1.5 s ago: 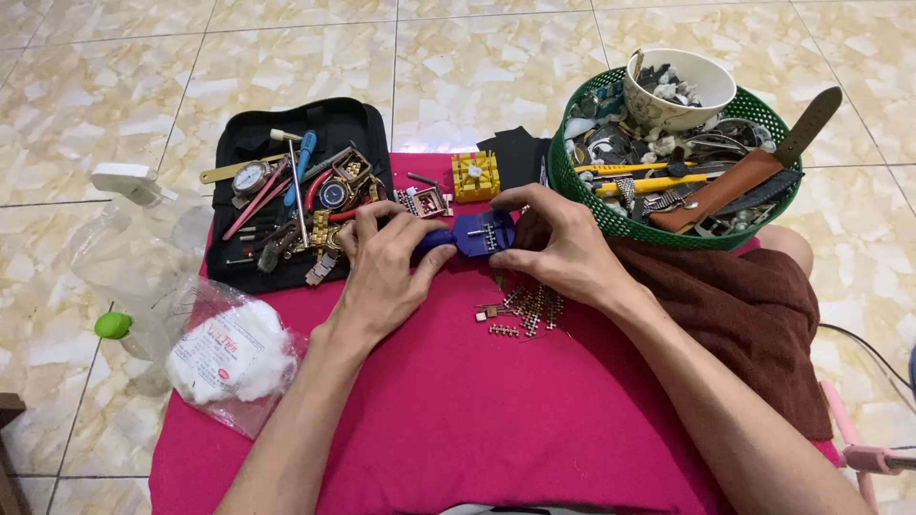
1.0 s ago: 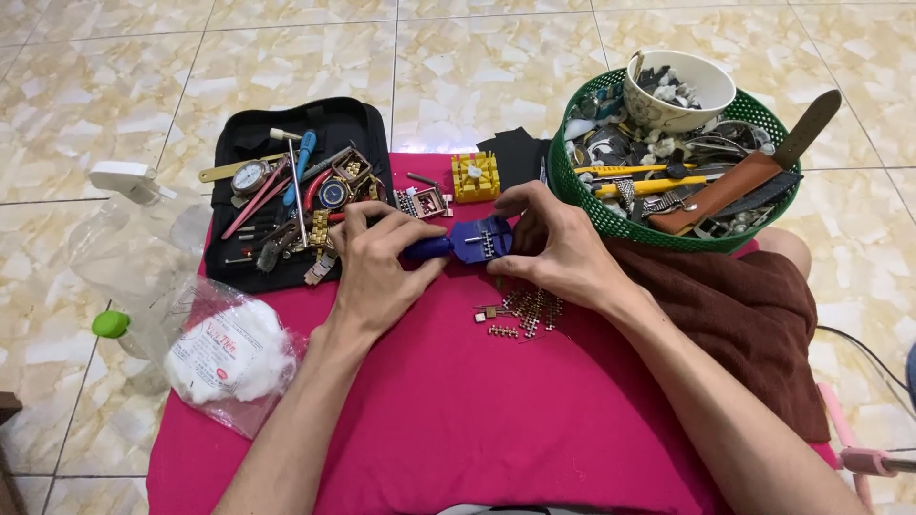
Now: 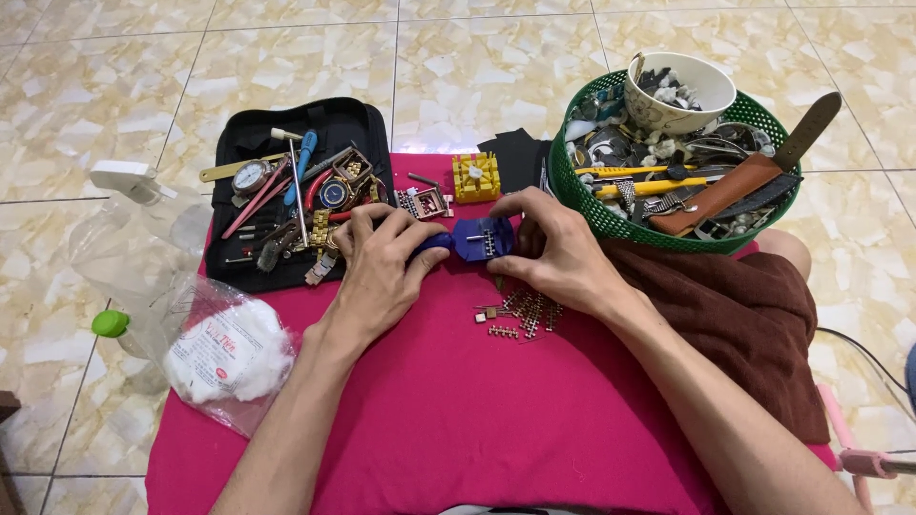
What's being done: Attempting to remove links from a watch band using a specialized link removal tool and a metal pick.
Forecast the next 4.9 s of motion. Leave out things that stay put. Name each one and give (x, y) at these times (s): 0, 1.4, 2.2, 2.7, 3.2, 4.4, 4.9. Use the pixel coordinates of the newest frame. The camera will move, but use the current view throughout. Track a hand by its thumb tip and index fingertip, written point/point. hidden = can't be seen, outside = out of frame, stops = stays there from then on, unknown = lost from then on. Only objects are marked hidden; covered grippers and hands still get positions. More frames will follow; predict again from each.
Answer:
short metal watch band segment: (488, 243) (497, 281) stops
metal tweezers: hidden hidden (551, 204) (513, 236) (514, 214) (500, 186) (502, 187)
left hand: (446, 251)/(444, 234) (439, 234)/(435, 238) (469, 272)/(444, 216) (467, 280)/(442, 238) (463, 277)/(441, 234) (473, 255)/(440, 222) (471, 255)/(438, 223)
right hand: (493, 265)/(490, 212) (524, 269)/(497, 250) (562, 245)/(545, 238) (537, 258)/(531, 241) (524, 229)/(519, 210) (524, 200)/(508, 186) (519, 197)/(511, 182)

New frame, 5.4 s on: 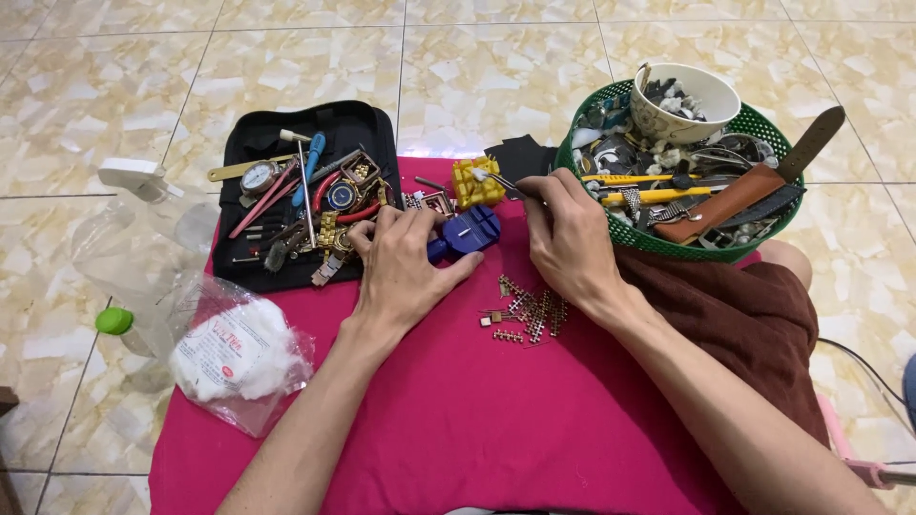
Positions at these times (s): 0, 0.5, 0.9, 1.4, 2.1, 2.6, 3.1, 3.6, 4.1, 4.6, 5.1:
metal tweezers: (510, 186) (508, 220) (498, 227) (495, 226) (499, 226) (500, 226) (500, 230) (511, 228) (498, 225) (508, 247) (507, 249)
small white cotton wad: (479, 173) (475, 210) (467, 218) (467, 220) (472, 220) (471, 219) (473, 220) (477, 219) (473, 218) (487, 235) (487, 239)
left hand: (479, 258)/(445, 229) (480, 258)/(445, 227) (474, 262)/(446, 216) (459, 252)/(450, 211) (457, 252)/(441, 242) (457, 252)/(436, 236) (482, 260)/(451, 224) (481, 260)/(476, 232) (484, 259)/(460, 218) stops
right hand: (531, 197)/(517, 186) (530, 230)/(515, 216) (523, 233)/(508, 224) (524, 230)/(509, 228) (531, 235)/(512, 228) (533, 235)/(512, 230) (527, 243)/(515, 233) (530, 245)/(523, 225) (509, 234)/(507, 230) (522, 254)/(528, 258) (524, 261)/(531, 269)

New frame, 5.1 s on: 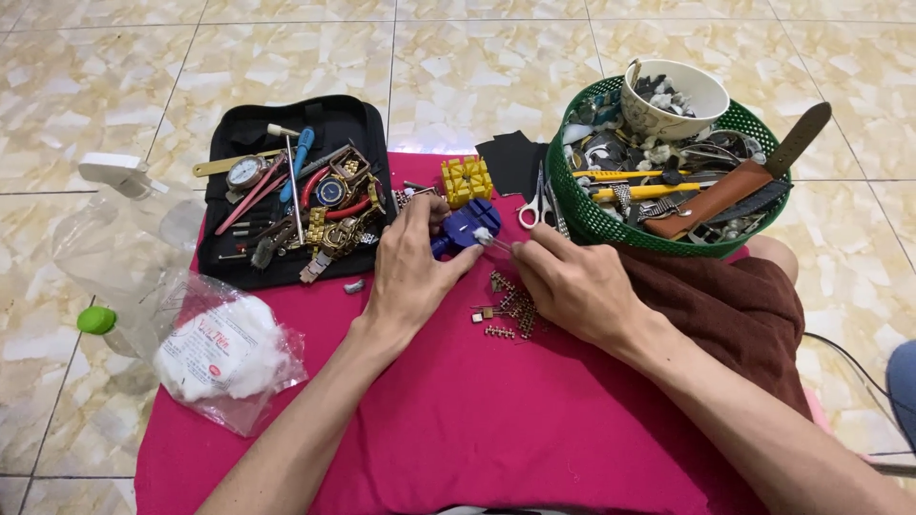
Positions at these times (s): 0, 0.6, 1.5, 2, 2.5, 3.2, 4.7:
metal tweezers: (501, 245) (482, 214) (492, 218) (487, 214) (507, 238) (503, 227) (483, 215)
small white cotton wad: (481, 235) (459, 207) (466, 208) (467, 207) (484, 228) (478, 222) (464, 214)
left hand: (478, 251)/(448, 213) (478, 253)/(449, 211) (475, 252)/(467, 220) (478, 252)/(459, 212) (477, 254)/(456, 213) (472, 251)/(464, 203) (484, 254)/(446, 225)
right hand: (518, 256)/(525, 264) (493, 223)/(501, 232) (501, 231)/(509, 223) (494, 227)/(500, 224) (521, 245)/(525, 250) (517, 231)/(520, 233) (501, 223)/(496, 230)

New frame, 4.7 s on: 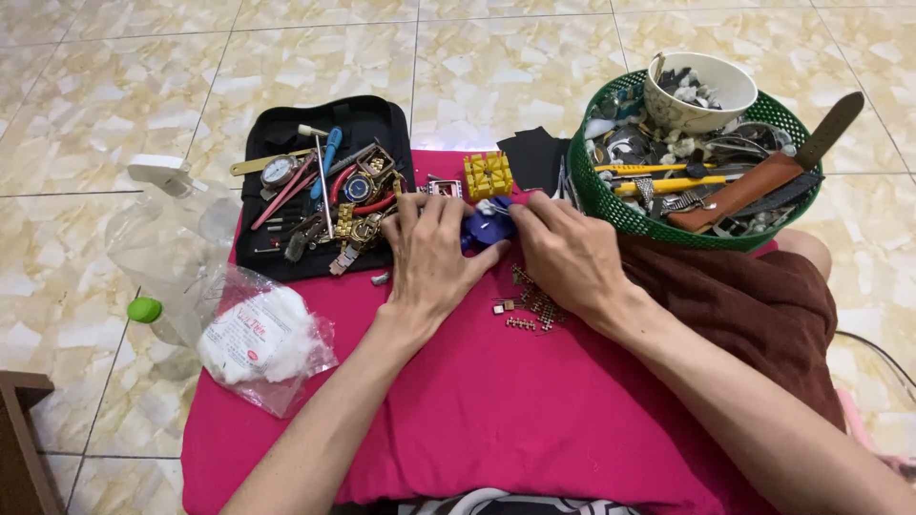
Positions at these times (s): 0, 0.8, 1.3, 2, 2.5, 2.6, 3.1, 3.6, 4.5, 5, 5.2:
short metal watch band segment: (531, 290) (531, 290) (531, 290) (531, 290) (531, 290) (531, 290) (531, 290) (531, 290) (531, 282) (531, 278) (522, 243)
metal tweezers: (504, 207) (535, 229) (513, 215) (508, 210) (510, 168) (510, 167) (519, 174) (530, 176) stops
small white cotton wad: (485, 207) (514, 225) (497, 214) (492, 210) (490, 166) stops
left hand: (504, 246)/(467, 218) (511, 239)/(463, 221) (508, 241)/(463, 220) (507, 242)/(466, 218) (504, 246)/(469, 215) (502, 246)/(470, 214) (501, 248)/(480, 201) (487, 250)/(476, 204) (472, 236)/(474, 209) stops
right hand: (521, 215)/(516, 222) (554, 233)/(547, 238) (536, 221)/(523, 222) (533, 218)/(523, 225) (523, 175)/(518, 173) (521, 176)/(514, 171) (546, 183)/(522, 158) (521, 246)/(508, 200) (535, 284)/(511, 263) (531, 267)/(529, 262) (525, 245)/(519, 237)

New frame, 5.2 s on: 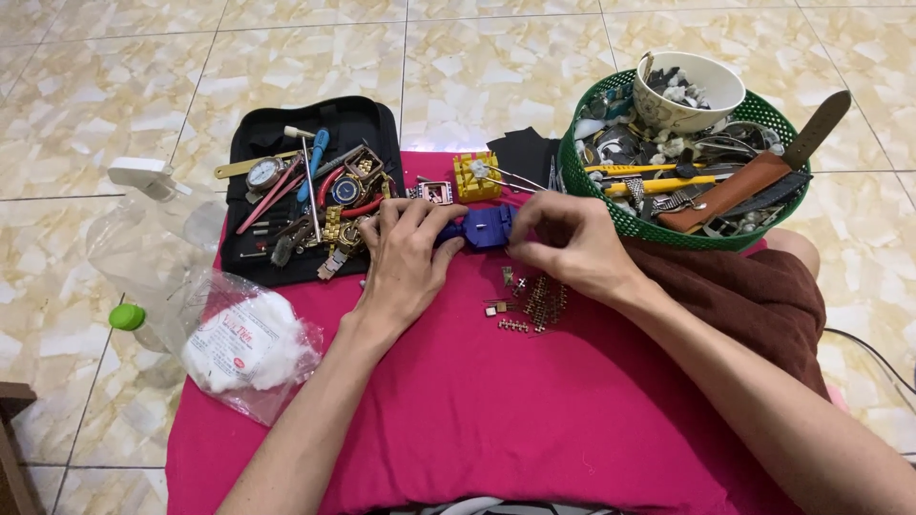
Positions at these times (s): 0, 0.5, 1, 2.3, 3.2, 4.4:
short metal watch band segment: (511, 246) (493, 233) (493, 233) (501, 231) (500, 235) (502, 240)
right hand: (514, 248)/(508, 240) (503, 246)/(501, 219) (502, 245)/(493, 215) (518, 251)/(500, 196) (510, 254)/(497, 198) (500, 261)/(498, 219)

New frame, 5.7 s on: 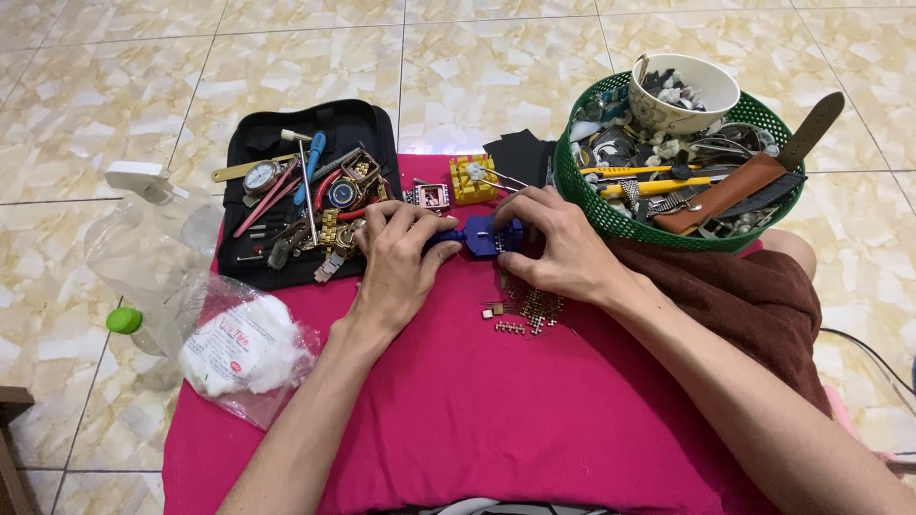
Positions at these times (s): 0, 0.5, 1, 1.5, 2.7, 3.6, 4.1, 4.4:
right hand: (501, 259)/(496, 227) (500, 260)/(496, 228) (501, 259)/(497, 230) (510, 258)/(505, 205) (520, 251)/(529, 218) (505, 263)/(496, 206) (506, 257)/(496, 217) (507, 256)/(499, 223)

